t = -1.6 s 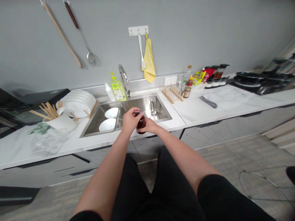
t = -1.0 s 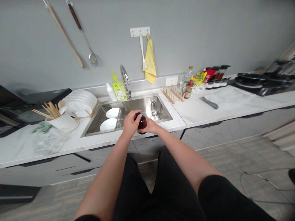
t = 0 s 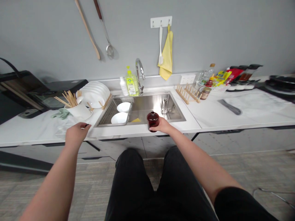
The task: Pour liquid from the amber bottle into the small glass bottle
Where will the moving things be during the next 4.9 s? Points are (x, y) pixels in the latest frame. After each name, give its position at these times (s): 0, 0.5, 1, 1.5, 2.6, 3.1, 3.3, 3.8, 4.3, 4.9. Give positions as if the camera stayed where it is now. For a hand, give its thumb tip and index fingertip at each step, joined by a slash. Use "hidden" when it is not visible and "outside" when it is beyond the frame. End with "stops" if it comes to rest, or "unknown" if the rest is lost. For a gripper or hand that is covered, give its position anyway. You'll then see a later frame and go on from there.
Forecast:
small clear square bottle: (64, 128) (64, 128) (70, 134) (77, 142) (147, 181) (151, 186) (158, 190) (162, 179) (161, 183) (153, 170)
white pump top with tube: hidden hidden hidden (91, 138) (144, 161) (145, 166) (150, 170) (155, 159) (152, 166) (142, 151)
left hand: (92, 126)/(88, 127) (85, 126)/(83, 125) unknown
right hand: (150, 130)/(150, 122) (150, 130)/(150, 122) (150, 130)/(150, 118) (150, 132)/(150, 114) (146, 185)/(146, 154) (148, 186)/(149, 155) (151, 186)/(152, 155) (156, 181)/(156, 151) (156, 186)/(156, 155) (152, 175)/(153, 150)

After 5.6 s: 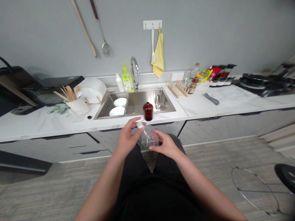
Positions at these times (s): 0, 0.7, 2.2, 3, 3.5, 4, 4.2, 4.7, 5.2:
amber bottle: (148, 112) (148, 112) (148, 112) (148, 112) (149, 111) (139, 95) (136, 93) (136, 97) (137, 98)
small clear square bottle: (150, 139) (150, 140) (157, 133) (162, 130) (168, 126) (156, 97) (150, 94) (146, 96) (146, 97)
white pump top with tube: (140, 125) (141, 128) (82, 122) (86, 121) stops
left hand: (144, 128)/(141, 119) (144, 130)/(139, 119) (87, 121)/(82, 122) (102, 121)/(93, 119) (155, 114)/(147, 104) (144, 97)/(140, 90) (141, 96)/(137, 89) (139, 101)/(135, 93) (139, 101)/(138, 93)
right hand: (148, 149)/(150, 132) (149, 148)/(151, 133) (156, 138)/(157, 128) (161, 135)/(162, 126) (167, 130)/(169, 120) (156, 101)/(157, 94) (149, 97)/(149, 92) (145, 100)/(146, 95) (145, 101)/(145, 96)

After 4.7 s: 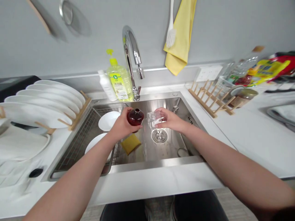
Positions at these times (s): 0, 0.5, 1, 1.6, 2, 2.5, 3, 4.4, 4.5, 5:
amber bottle: (135, 118) (137, 119) (137, 118) (138, 120) (139, 121) (139, 121) stops
left hand: (141, 127)/(134, 111) (143, 128)/(139, 110) (141, 128)/(136, 111) (141, 128)/(140, 113) (140, 129)/(141, 113) stops
right hand: (155, 128)/(156, 115) (154, 129)/(154, 117) (154, 129)/(154, 116) (155, 130)/(154, 118) (155, 130)/(154, 118) (154, 131)/(153, 119) (155, 132)/(153, 120) stops

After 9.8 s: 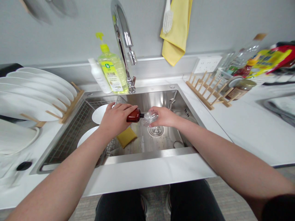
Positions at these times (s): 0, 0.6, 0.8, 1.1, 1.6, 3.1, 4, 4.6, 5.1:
amber bottle: (133, 115) (133, 116) (133, 116) (133, 116) (133, 114) (119, 110) (120, 113) (101, 153) outside
small clear square bottle: (150, 118) (150, 118) (150, 118) (150, 118) (150, 116) (166, 142) (175, 168) (179, 171) (176, 175)
left hand: (130, 119)/(138, 107) (130, 119)/(137, 107) (130, 119)/(138, 107) (130, 119)/(137, 107) (131, 119)/(136, 105) (132, 113)/(122, 99) (133, 115)/(122, 99) (126, 136)/(106, 109) (120, 200)/(99, 166)
right hand: (150, 127)/(148, 115) (150, 126)/(149, 115) (150, 126)/(148, 115) (150, 126)/(148, 115) (149, 125)/(148, 113) (166, 158)/(167, 127) (178, 184)/(175, 152) (181, 190)/(175, 147) outside/(244, 184)

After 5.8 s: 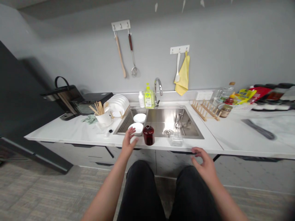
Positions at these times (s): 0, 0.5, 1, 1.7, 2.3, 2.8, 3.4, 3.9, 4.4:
white pump top with tube: (108, 134) (106, 133) (130, 132) (174, 130) (178, 133) (179, 135) hidden hidden hidden
left hand: (138, 137)/(133, 128) (110, 133)/(104, 132) unknown
right hand: (191, 155)/(192, 149) (177, 145)/(178, 128) (175, 144)/(175, 132) stops

